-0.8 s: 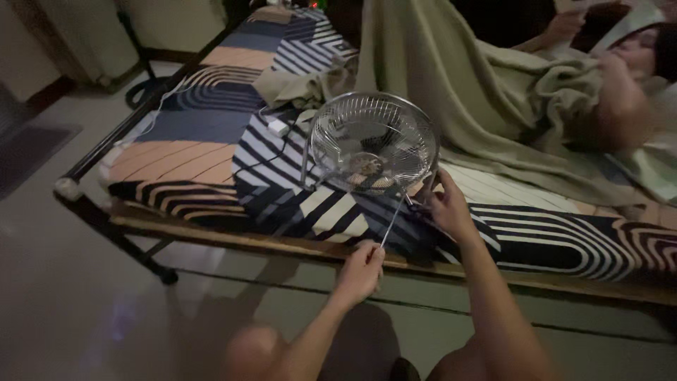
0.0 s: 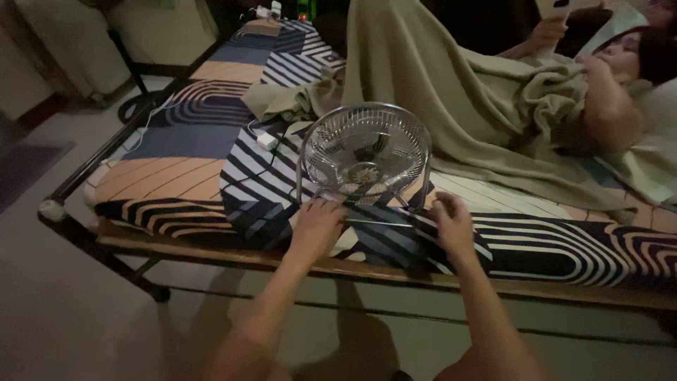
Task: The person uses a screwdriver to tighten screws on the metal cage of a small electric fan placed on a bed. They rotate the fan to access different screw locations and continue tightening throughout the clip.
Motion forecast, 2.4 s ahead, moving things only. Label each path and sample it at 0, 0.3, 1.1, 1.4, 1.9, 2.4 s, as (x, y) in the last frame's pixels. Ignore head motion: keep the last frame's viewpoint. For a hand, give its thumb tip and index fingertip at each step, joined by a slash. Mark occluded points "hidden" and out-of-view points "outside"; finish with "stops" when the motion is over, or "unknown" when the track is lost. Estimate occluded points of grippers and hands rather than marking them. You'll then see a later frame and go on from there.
left hand: (340, 224)/(343, 214) (329, 223)/(338, 209) (307, 215)/(326, 249) (321, 224)/(332, 257) (323, 225)/(333, 259) (356, 240)/(353, 255)
right hand: (435, 203)/(435, 196) (417, 211)/(418, 205) (426, 217)/(397, 244) (422, 221)/(397, 255) (420, 220)/(397, 254) (374, 235)/(375, 245)

